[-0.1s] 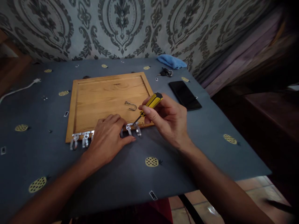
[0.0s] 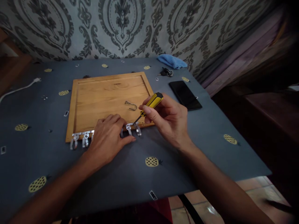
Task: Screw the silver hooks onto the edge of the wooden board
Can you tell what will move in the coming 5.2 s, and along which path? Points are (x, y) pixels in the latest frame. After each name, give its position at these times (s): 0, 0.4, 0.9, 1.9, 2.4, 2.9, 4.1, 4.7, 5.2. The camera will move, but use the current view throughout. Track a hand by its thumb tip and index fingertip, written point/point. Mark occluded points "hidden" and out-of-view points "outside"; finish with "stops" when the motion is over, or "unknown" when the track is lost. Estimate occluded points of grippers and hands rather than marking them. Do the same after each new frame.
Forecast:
yellow and black screwdriver: (149, 106) (149, 108) (142, 109) (130, 106) (130, 106) (130, 106) (134, 108) (138, 107) (141, 107)
left hand: (133, 136)/(126, 129) (132, 138)/(126, 126) (132, 136)/(126, 126) (137, 107)/(136, 104) (137, 105)/(143, 98) (138, 107)/(140, 103) (140, 112)/(144, 107) (135, 139)/(125, 124) (132, 135)/(126, 129)
right hand: (139, 108)/(143, 109) (142, 107)/(144, 109) (133, 112)/(135, 112) (134, 141)/(130, 121) (130, 142)/(129, 122) (127, 141)/(127, 125) (130, 126)/(128, 111) (131, 110)/(132, 94) (134, 113)/(133, 103)

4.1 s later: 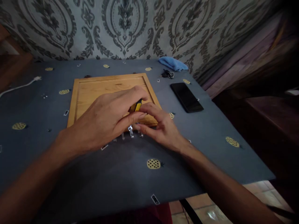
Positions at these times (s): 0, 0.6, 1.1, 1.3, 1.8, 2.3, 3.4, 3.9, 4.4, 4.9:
yellow and black screwdriver: (137, 108) (141, 107) (145, 106) (145, 106) (145, 106) (144, 110) (146, 107) (156, 107) (148, 110) (145, 111)
left hand: (143, 112)/(147, 107) (137, 140)/(126, 124) (133, 136)/(127, 129) (134, 137)/(126, 129) (135, 138)/(126, 129) (135, 138)/(126, 129) (136, 139)/(126, 129) stops
right hand: (132, 126)/(130, 111) (135, 109)/(135, 93) (137, 113)/(136, 103) (138, 112)/(137, 102) (138, 112)/(138, 106) (127, 114)/(134, 115) (134, 113)/(134, 89) (144, 110)/(146, 99) (138, 112)/(140, 104) (131, 113)/(140, 115)

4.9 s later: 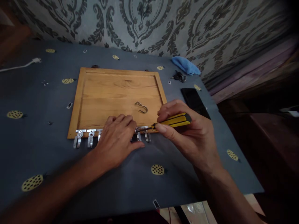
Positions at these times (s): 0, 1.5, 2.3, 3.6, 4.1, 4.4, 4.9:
yellow and black screwdriver: (168, 123) (179, 128) (193, 125) (180, 120) (176, 122) (174, 119) (190, 115)
right hand: (152, 123)/(159, 125) (173, 125)/(176, 124) (188, 121)/(182, 121) (165, 119)/(167, 116) (157, 120)/(162, 121) (157, 123)/(160, 123) (176, 95)/(174, 118)

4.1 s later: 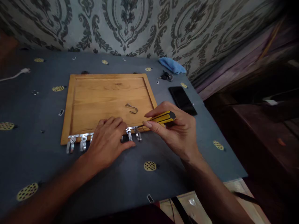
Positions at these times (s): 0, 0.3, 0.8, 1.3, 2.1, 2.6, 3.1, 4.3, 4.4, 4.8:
yellow and black screwdriver: (157, 120) (155, 117) (164, 114) (159, 118) (160, 120) (160, 115) (158, 116) (161, 117) (159, 117) (153, 119)
right hand: (141, 120)/(146, 120) (140, 123)/(144, 122) (149, 97)/(154, 117) (140, 107)/(152, 113) (146, 118)/(158, 110) (147, 113)/(153, 110) (145, 116)/(151, 116) (149, 116)/(155, 117) (147, 118)/(152, 119) (141, 118)/(146, 119)

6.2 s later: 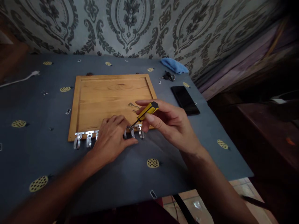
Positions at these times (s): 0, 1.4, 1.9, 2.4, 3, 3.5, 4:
right hand: (143, 116)/(135, 108) (139, 113)/(140, 105) (138, 114)/(139, 107) (135, 117)/(136, 112) (132, 119)/(138, 114) (136, 117)/(141, 113) (135, 118)/(141, 114)

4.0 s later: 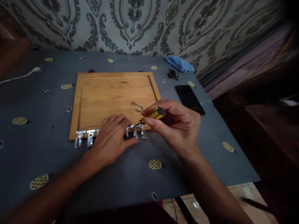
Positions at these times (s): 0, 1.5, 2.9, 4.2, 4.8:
yellow and black screwdriver: (151, 116) (152, 116) (159, 114) (151, 121) (152, 120)
right hand: (139, 119)/(145, 114) (146, 116)/(147, 111) (157, 110)/(155, 105) (148, 124)/(149, 116) (152, 125)/(148, 104)

